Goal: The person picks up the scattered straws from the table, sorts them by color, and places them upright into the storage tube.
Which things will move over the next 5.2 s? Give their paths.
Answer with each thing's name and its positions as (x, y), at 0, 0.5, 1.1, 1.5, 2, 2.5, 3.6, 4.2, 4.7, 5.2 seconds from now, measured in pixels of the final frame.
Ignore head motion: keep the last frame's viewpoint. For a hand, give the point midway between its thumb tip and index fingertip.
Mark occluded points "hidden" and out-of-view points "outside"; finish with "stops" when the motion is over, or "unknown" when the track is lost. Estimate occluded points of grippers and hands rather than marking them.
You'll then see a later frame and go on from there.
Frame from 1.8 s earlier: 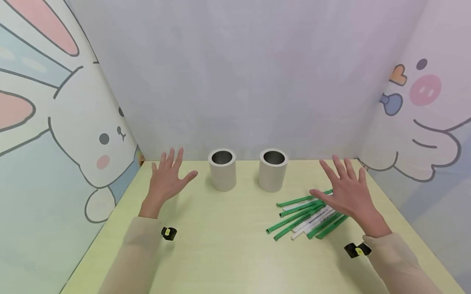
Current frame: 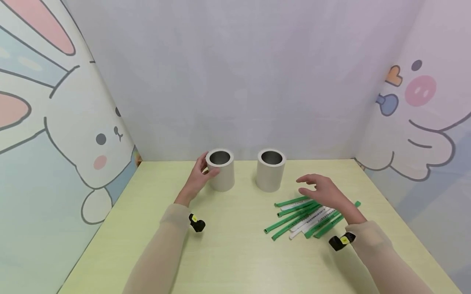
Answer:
green wrapped straw: (302, 198) (302, 198) (302, 198) (302, 198) (301, 198) (300, 193) (273, 161) (254, 133) (240, 132) (236, 139)
right hand: (301, 187) (301, 187) (301, 191) (297, 198) (297, 203) (295, 197) (275, 155) (256, 126) (241, 125) (236, 134)

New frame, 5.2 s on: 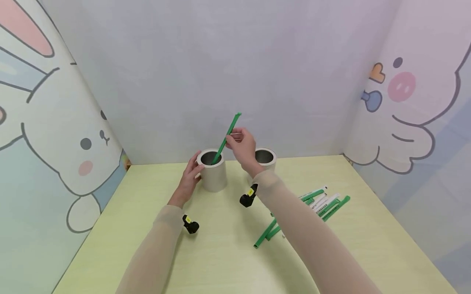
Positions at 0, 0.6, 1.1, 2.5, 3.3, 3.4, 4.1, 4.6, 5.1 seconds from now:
green wrapped straw: (227, 139) (222, 148) (219, 158) stops
green wrapped straw: (274, 223) (274, 223) (274, 223) (273, 220) (268, 210) (268, 197) (261, 167) (247, 148) (236, 128)
right hand: (227, 134) (222, 145) (223, 146) (275, 222) (271, 214) (269, 203) (262, 170) (247, 149) (235, 128)

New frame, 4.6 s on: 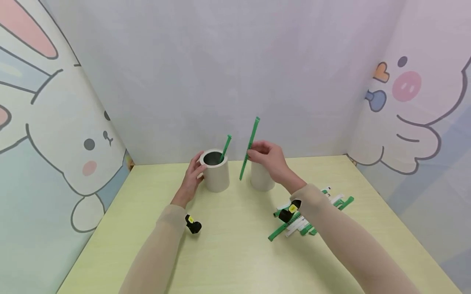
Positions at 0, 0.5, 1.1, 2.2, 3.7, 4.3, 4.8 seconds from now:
green wrapped straw: (249, 149) (239, 129) (229, 139) (221, 156) stops
right hand: (249, 150) (237, 129) (226, 141) (240, 160) (290, 223) (288, 221) (286, 219)

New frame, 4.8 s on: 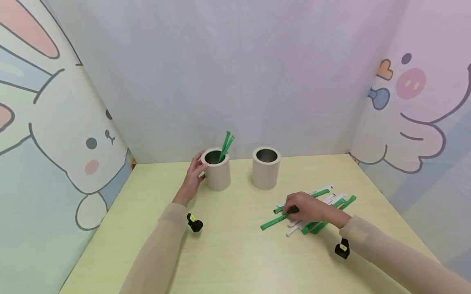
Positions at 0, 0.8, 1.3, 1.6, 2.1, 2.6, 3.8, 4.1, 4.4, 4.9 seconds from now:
green wrapped straw: (288, 216) (261, 178) (246, 141) (239, 128) (230, 133) (226, 147) (223, 155) stops
right hand: (288, 219) (261, 180) (246, 138) (238, 125) (228, 132) (228, 146) (294, 202) (300, 205) stops

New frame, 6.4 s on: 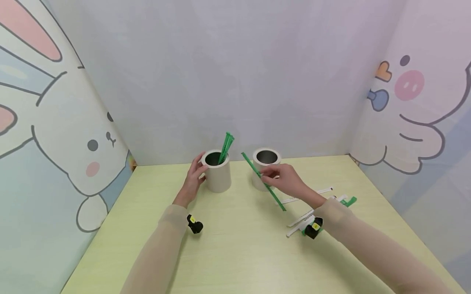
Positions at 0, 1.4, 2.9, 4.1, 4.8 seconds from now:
green wrapped straw: (263, 180) (228, 136) (220, 154) stops
right hand: (261, 178) (227, 134) (306, 206) (334, 223) (330, 222)

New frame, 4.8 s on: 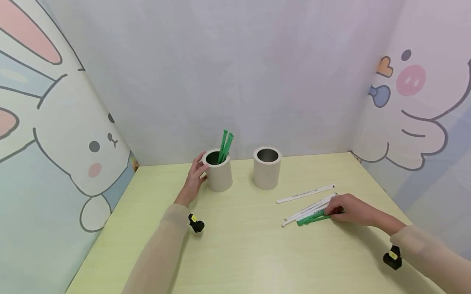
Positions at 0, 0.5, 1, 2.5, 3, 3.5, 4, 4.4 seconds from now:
green wrapped straw: (330, 216) (324, 210) (296, 178) (229, 142) (224, 155) stops
right hand: (331, 220) (326, 213) (293, 176) (227, 140) (233, 148) (272, 178) (310, 204) (320, 212)

